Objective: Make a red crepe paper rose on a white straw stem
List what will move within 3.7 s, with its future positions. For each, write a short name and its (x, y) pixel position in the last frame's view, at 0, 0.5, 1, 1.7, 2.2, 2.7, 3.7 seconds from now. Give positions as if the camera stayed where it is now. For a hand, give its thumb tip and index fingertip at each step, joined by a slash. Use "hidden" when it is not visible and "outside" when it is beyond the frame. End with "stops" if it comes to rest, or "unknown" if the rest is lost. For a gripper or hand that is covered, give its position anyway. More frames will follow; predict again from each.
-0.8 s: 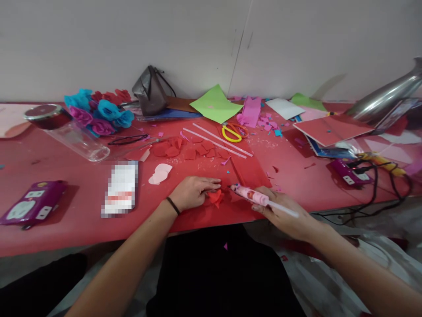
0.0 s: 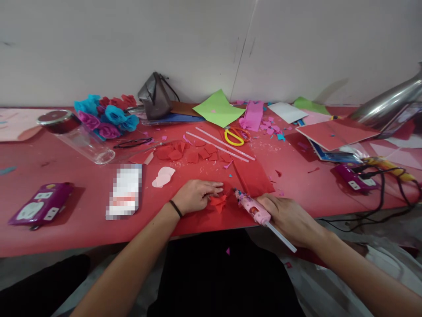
pink hot glue gun: (256, 210) (258, 209) (258, 209) (273, 208) (263, 195) (258, 197) hidden
partly made red paper rose: (218, 203) (218, 202) (218, 202) (217, 203) (216, 203) (218, 203) (213, 190)
left hand: (203, 197)/(224, 195) (203, 197)/(223, 195) (204, 197)/(224, 195) (204, 197)/(224, 194) (204, 197)/(224, 193) (204, 197)/(223, 194) (204, 190)/(217, 188)
right hand: (262, 214)/(259, 213) (265, 214)/(260, 212) (264, 214)/(261, 211) (276, 210)/(269, 205) (265, 203)/(251, 198) (259, 204)/(253, 203) (258, 173)/(254, 166)

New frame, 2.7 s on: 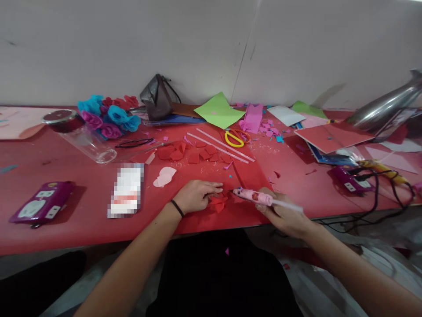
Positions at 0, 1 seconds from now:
partly made red paper rose: (218, 203) (213, 190)
right hand: (258, 204)/(253, 203) (258, 173)/(253, 167)

